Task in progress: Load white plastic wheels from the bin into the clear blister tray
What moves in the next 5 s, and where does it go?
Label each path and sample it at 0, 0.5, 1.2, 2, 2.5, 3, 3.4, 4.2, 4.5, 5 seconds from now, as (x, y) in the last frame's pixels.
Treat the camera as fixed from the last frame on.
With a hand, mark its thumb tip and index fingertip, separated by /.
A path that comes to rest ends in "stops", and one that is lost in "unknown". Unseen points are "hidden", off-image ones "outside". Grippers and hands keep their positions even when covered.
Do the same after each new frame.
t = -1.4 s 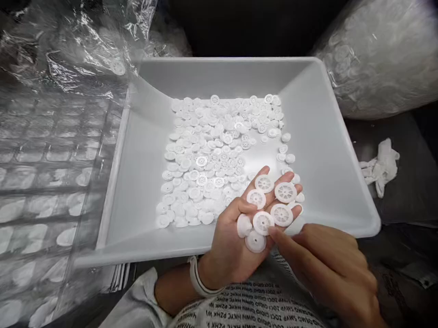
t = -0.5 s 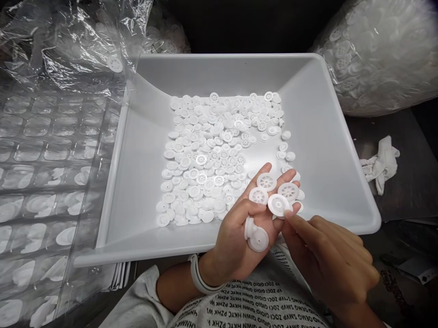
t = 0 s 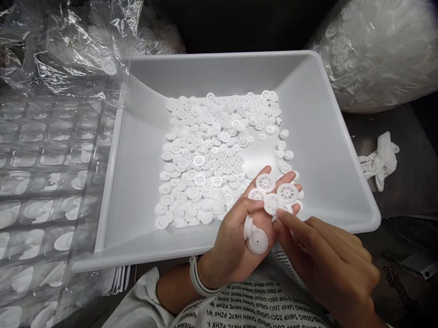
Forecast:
handful of white plastic wheels: (269, 207) (266, 207) (262, 203) (261, 194) (260, 194) (260, 195) (262, 196) (263, 199) (263, 199) (260, 197)
small clump of white plastic wheels: hidden hidden (329, 216) (295, 234) hidden hidden hidden hidden hidden hidden
left hand: (266, 201)/(269, 168) (263, 195)/(264, 167) (254, 188)/(260, 165) (250, 185)/(256, 160) (249, 183)/(253, 162) (248, 185)/(254, 163) (254, 186)/(255, 165) (251, 186)/(262, 163) (253, 188)/(262, 162) (251, 188)/(258, 162)
right hand: (279, 231)/(279, 214) (274, 249)/(276, 234) (353, 200)/(329, 217) (272, 223)/(272, 232) (262, 230)/(261, 212) (260, 228)/(257, 211) (261, 231)/(248, 216) (263, 240)/(251, 226) (264, 243)/(253, 228) (278, 237)/(272, 221)

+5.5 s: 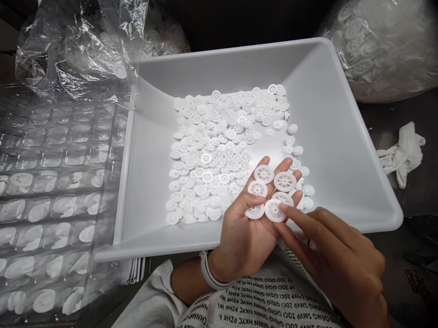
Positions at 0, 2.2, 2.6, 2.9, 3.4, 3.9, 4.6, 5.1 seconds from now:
handful of white plastic wheels: (270, 194) (218, 192) (247, 192) (256, 189) (265, 193) (260, 192) (265, 193) (267, 192)
left hand: (268, 194)/(270, 158) (214, 193)/(212, 166) (251, 200)/(243, 165) (255, 197)/(248, 152) (262, 204)/(257, 150) (255, 200)/(254, 147) (258, 194)/(262, 146) (254, 181)/(265, 149)
right hand: (284, 229)/(283, 209) (305, 99)/(288, 129) unknown

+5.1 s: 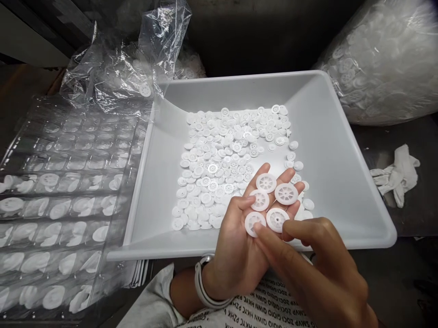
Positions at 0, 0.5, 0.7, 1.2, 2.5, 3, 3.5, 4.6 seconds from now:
handful of white plastic wheels: (269, 203) (273, 206) (272, 207) (274, 206) (275, 210) (269, 207) (270, 207) (303, 187)
left hand: (258, 192)/(269, 165) (266, 203)/(272, 165) (266, 205)/(274, 166) (266, 207)/(274, 166) (262, 195)/(279, 170) (256, 197)/(265, 167) (257, 195)/(267, 166) (347, 243)/(342, 181)
right hand: (276, 250)/(262, 229) (283, 249)/(265, 239) (284, 251)/(268, 243) (282, 251)/(273, 239) unknown

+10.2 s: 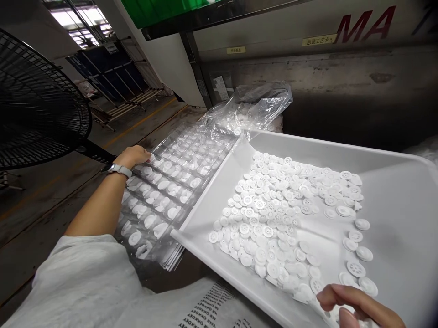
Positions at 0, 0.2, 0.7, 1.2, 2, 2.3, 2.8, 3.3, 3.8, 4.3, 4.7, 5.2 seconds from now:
handful of white plastic wheels: hidden hidden hidden hidden (336, 227) (323, 231) (346, 278) (343, 278) (323, 272) (315, 268) stops
small clump of white plastic wheels: hidden hidden hidden (379, 309) hidden hidden hidden outside (422, 327) hidden hidden hidden

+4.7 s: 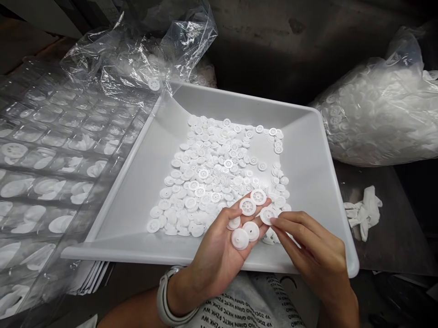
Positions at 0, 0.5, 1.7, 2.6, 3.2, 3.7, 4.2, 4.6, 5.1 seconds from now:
handful of white plastic wheels: (250, 219) (251, 219) (257, 225) (249, 213) (245, 227) (251, 223) (252, 224) stops
left hand: (245, 207)/(255, 195) (240, 204)/(255, 194) (245, 208)/(264, 199) (238, 201)/(268, 196) (236, 203)/(269, 200) (237, 202)/(269, 194) (246, 217)/(268, 191) stops
right hand: (281, 232)/(270, 224) (285, 235)/(273, 229) (301, 210)/(297, 198) (242, 248)/(236, 235) (254, 235)/(238, 215) (259, 248)/(243, 234) (270, 256)/(256, 234) (270, 257)/(259, 242) (279, 253)/(265, 239)

